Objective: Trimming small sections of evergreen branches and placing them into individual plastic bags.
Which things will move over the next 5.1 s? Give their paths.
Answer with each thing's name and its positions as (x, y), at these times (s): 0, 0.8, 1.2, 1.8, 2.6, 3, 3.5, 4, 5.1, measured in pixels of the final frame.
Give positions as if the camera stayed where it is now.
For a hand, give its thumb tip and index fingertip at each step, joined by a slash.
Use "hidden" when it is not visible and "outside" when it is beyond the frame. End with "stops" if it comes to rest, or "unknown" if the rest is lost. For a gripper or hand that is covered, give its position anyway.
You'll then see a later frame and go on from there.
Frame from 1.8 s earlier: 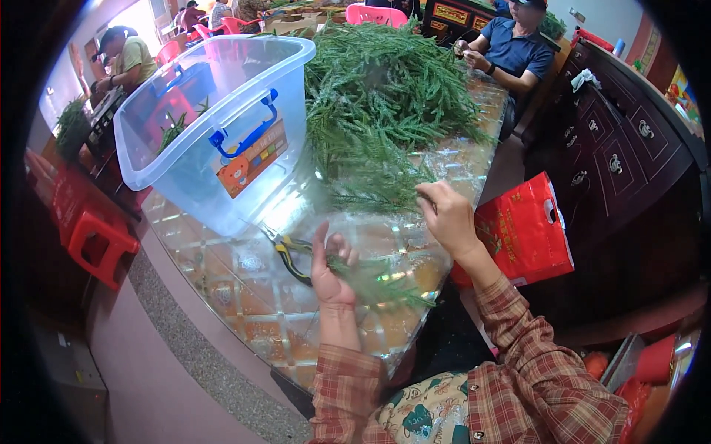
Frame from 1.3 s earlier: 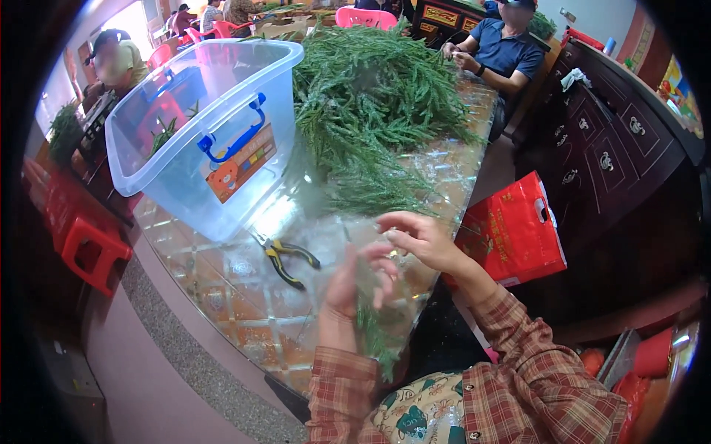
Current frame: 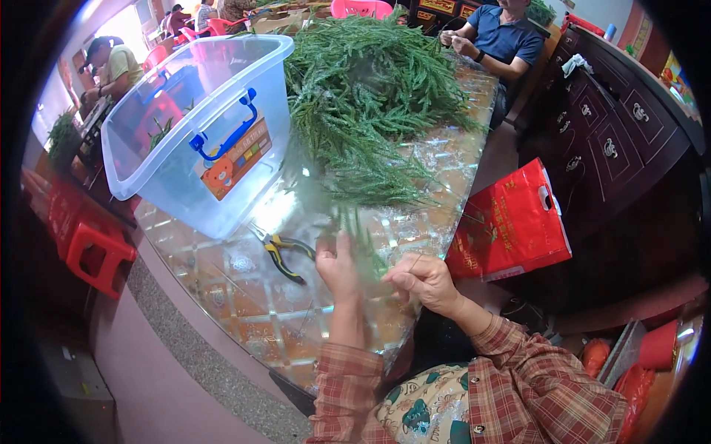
evergreen sprig: (361, 250) (356, 228) (371, 231) (371, 234) (391, 263) (389, 255) (388, 259) (393, 246) (385, 271)
left hand: (343, 233)/(337, 225) (350, 238)/(343, 235) (365, 242)/(363, 237) (362, 238)/(361, 246) (377, 242)/(377, 245) (377, 240)/(374, 245) (362, 235)/(368, 253) (383, 242)/(384, 252) (369, 247)/(370, 259)
right hand: (396, 277)/(390, 279) (389, 231)/(382, 224) (387, 241)/(385, 236) (386, 255)/(386, 241) (396, 254)/(393, 242) (397, 247)/(395, 239) (393, 249)/(388, 241) (391, 243)/(396, 244) (397, 266)/(385, 261)

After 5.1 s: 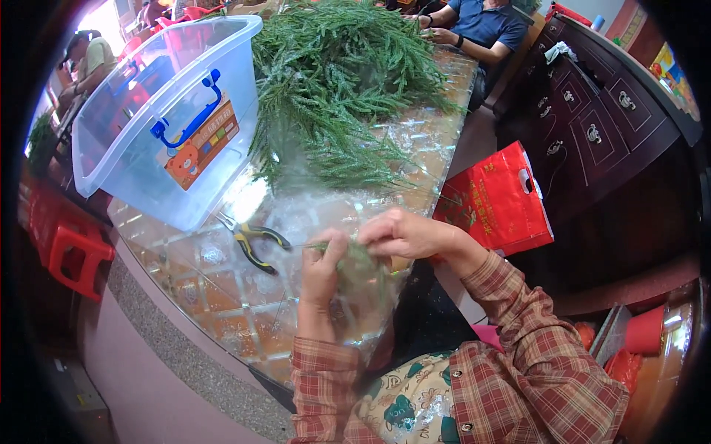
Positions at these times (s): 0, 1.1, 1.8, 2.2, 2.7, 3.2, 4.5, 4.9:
yellow and black pliers: (246, 234) (246, 234) (246, 234) (246, 234) (246, 234) (246, 234) (364, 241) (347, 259)
evergreen sprig: (359, 258) (367, 250) (362, 248) (363, 244) (354, 222) (311, 204) (308, 193) (308, 193)
left hand: (341, 232)/(343, 245) (350, 225)/(354, 238) (344, 220)/(355, 236) (352, 222)/(360, 240) (336, 219)/(342, 217) (337, 223)/(333, 217) (281, 218)/(281, 217) (283, 219)/(282, 219)
right hand: (372, 251)/(358, 247) (374, 242)/(375, 237) (371, 243)/(366, 226) (366, 238)/(368, 231) (358, 208)/(362, 228) (317, 191)/(313, 173) (379, 241)/(389, 232) (390, 181)/(396, 172)

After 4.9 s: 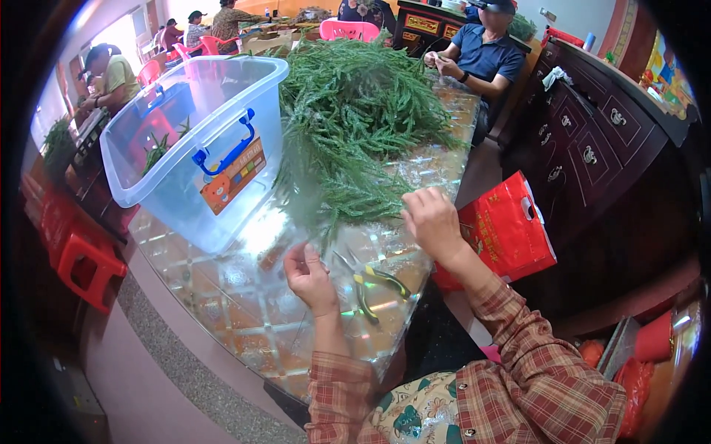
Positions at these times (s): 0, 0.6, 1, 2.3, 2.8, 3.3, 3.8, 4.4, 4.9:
evergreen sprig: (369, 204) (357, 214) (320, 248) (339, 253) (343, 244) (352, 249) (351, 250) (358, 263) (373, 269)
left hand: (307, 246)/(305, 246) (325, 239)/(326, 239) (319, 243)/(319, 243) (320, 246)/(317, 243) (337, 246)/(330, 246) (348, 248)/(350, 251) (341, 245)/(344, 247) (342, 244)/(345, 248) (356, 249)/(359, 249)
right hand: (402, 213)/(408, 205) (412, 230)/(411, 223) (396, 248)/(394, 241) (372, 235)/(360, 235) (359, 236)/(354, 230) (367, 252)/(366, 250) (365, 254)/(363, 243) (370, 253)/(366, 240) (378, 253)/(378, 239)

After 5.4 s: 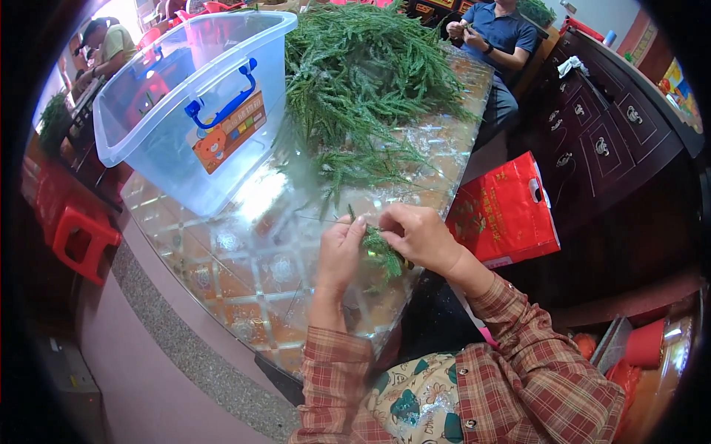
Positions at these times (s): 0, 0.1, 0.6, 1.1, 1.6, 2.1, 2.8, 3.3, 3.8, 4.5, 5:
evergreen sprig: (378, 246) (374, 246) (374, 242) (379, 241) (357, 221) (362, 233) (369, 238) (369, 239) (372, 238) (366, 238) (351, 233)
left hand: (363, 216)/(367, 226) (359, 217)/(363, 230) (355, 211)/(360, 225) (360, 215)/(365, 228) (340, 210)/(348, 225) (348, 212)/(354, 232) (358, 219)/(355, 220) (359, 216)/(360, 220) (357, 214)/(364, 224) (354, 213)/(360, 228) (339, 212)/(349, 221)
right hand: (388, 233)/(387, 221) (384, 231)/(382, 221) (381, 238)/(373, 217) (369, 211)/(377, 232) (369, 222)/(371, 202) (372, 225)/(367, 213) (374, 239)/(369, 231) (378, 233)/(381, 230) (386, 232)/(389, 229) (382, 236)/(382, 228) (370, 228)/(372, 221)

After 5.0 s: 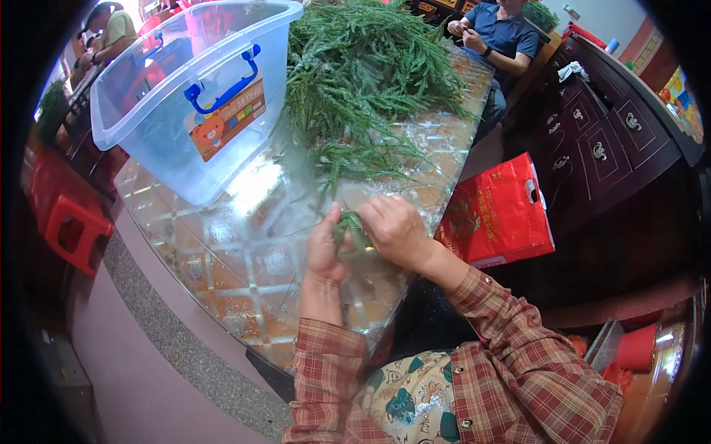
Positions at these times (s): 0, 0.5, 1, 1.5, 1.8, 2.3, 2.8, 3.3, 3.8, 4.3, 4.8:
evergreen sprig: (351, 225) (359, 228) (349, 223) (342, 220) (333, 215) (283, 197) (278, 205) stops
evergreen sprig: hidden hidden hidden hidden hidden (356, 160) (375, 150) (346, 175) (301, 201) (313, 204) (335, 216)
left hand: (338, 204)/(348, 214) (341, 200)/(349, 216) (336, 199)/(347, 212) (315, 200)/(332, 220) (291, 205)/(324, 209) (268, 216)/(255, 211) (308, 205)/(287, 191) (332, 198)/(332, 188) (306, 201)/(312, 196) (312, 200)/(320, 197) (320, 199)/(320, 192)
right hand: (369, 222)/(371, 214) (373, 227)/(370, 213) (362, 223)/(369, 215) (350, 220)/(362, 218) (340, 200)/(344, 212) (383, 168)/(384, 156) (429, 148)/(428, 142) (401, 203)/(399, 194) (398, 225)/(397, 216) (388, 238)/(380, 221) (386, 228)/(378, 228)

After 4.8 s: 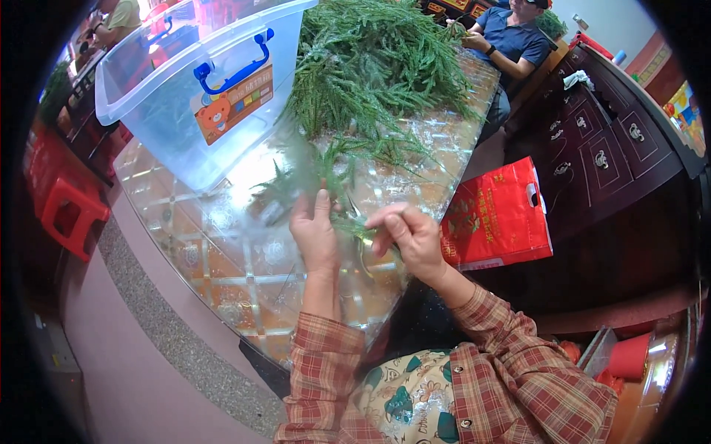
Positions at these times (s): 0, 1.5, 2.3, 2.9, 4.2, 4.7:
evergreen sprig: (337, 208) (353, 199) (357, 213) (375, 223) (363, 228) (371, 227)
left hand: (322, 190)/(322, 183) (347, 197)/(343, 197) (354, 196)/(350, 194) (367, 205)/(365, 204) (343, 196)/(349, 215) (358, 203)/(349, 211)
right hand: (388, 222)/(380, 221) (373, 198)/(366, 191) (373, 197)/(365, 176) (387, 213)/(381, 198) (378, 222)/(370, 203) (363, 194)/(365, 211)

